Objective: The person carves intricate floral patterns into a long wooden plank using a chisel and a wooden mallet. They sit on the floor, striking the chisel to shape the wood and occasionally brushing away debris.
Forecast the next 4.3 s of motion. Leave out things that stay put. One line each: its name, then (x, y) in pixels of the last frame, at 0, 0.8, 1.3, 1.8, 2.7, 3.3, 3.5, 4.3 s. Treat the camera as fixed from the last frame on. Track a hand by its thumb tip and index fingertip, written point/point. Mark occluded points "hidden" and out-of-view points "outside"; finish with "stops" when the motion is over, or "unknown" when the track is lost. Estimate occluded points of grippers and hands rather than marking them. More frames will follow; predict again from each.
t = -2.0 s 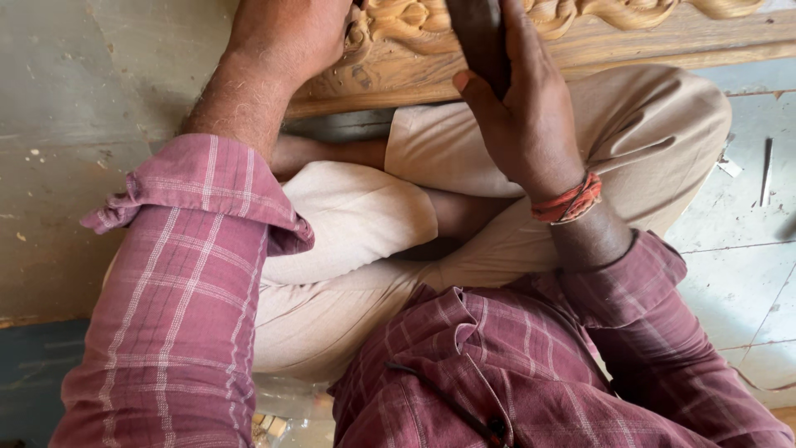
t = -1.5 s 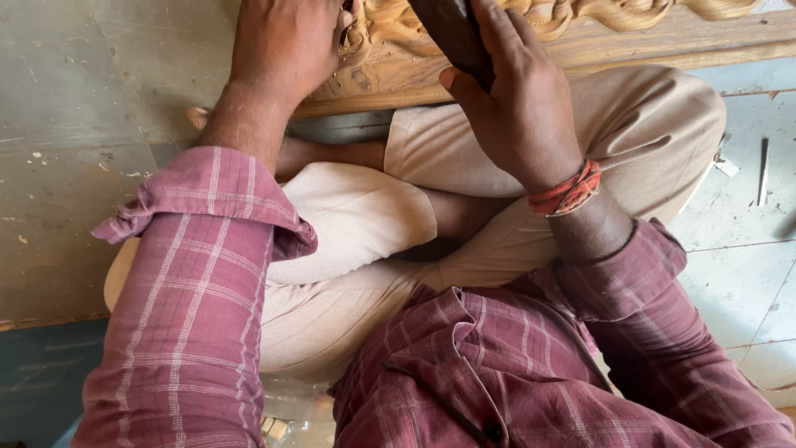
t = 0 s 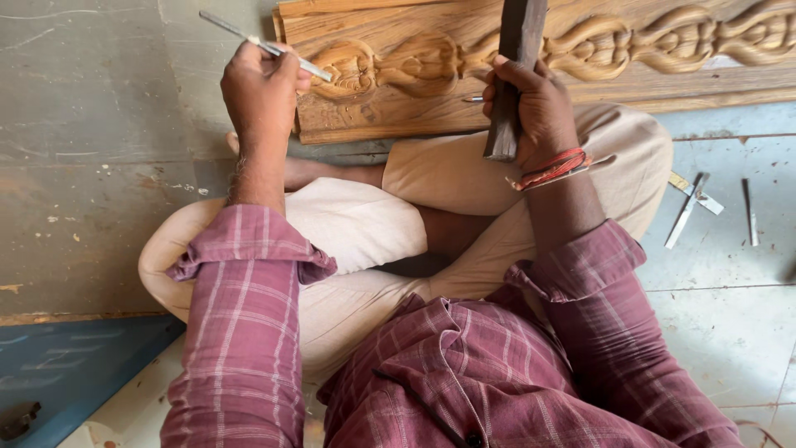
dark wooden mallet stick: (517, 52) (507, 29) (496, 28) (494, 32) (504, 36) (518, 30) (518, 27) outside
slim steel carving chisel: (266, 46) (293, 40) (285, 34) (434, 45) (341, 61) (269, 111) (268, 116) (284, 104)
left hand: (288, 52)/(287, 52) (283, 18)/outside (263, 8)/(267, 4) (443, 29)/(444, 50) (350, 56)/(353, 52) (278, 99)/(270, 101) (278, 103)/(272, 104) (298, 95)/(287, 91)
right hand: (503, 60)/(504, 61) (479, 65)/(489, 56) (480, 67)/(487, 61) (487, 63)/(483, 55) (488, 71)/(491, 60) (489, 70)/(501, 56) (493, 69)/(501, 59) (563, 47)/outside

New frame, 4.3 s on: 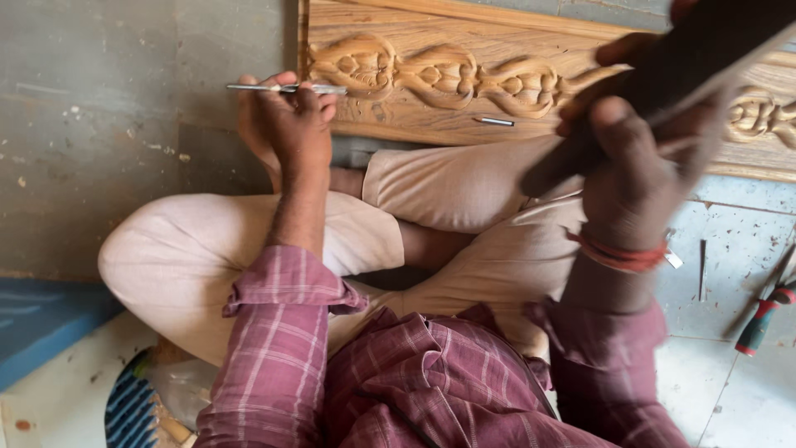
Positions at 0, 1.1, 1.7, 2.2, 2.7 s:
dark wooden mallet stick: (678, 68) (342, 2) (139, 17) (160, 25) (172, 25)
slim steel carving chisel: (286, 88) (259, 83) (259, 78) (259, 73) (260, 69)
left hand: (304, 82)/(291, 74) (264, 75)/(266, 74) (272, 69)/(243, 72) (271, 62)/(252, 59) (271, 62)/(246, 55)
right hand: (610, 117)/(677, 50) (366, 62)/outside (287, 23)/outside (204, 4)/outside (212, 3)/outside

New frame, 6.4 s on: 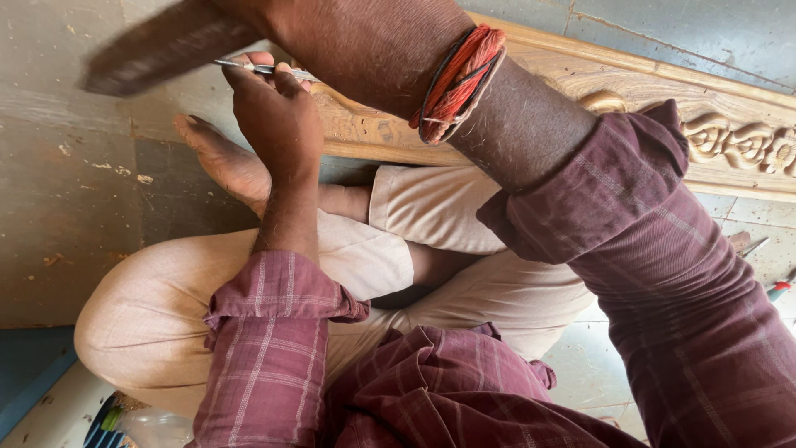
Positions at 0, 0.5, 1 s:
slim steel carving chisel: (267, 70) (279, 68) (265, 50)

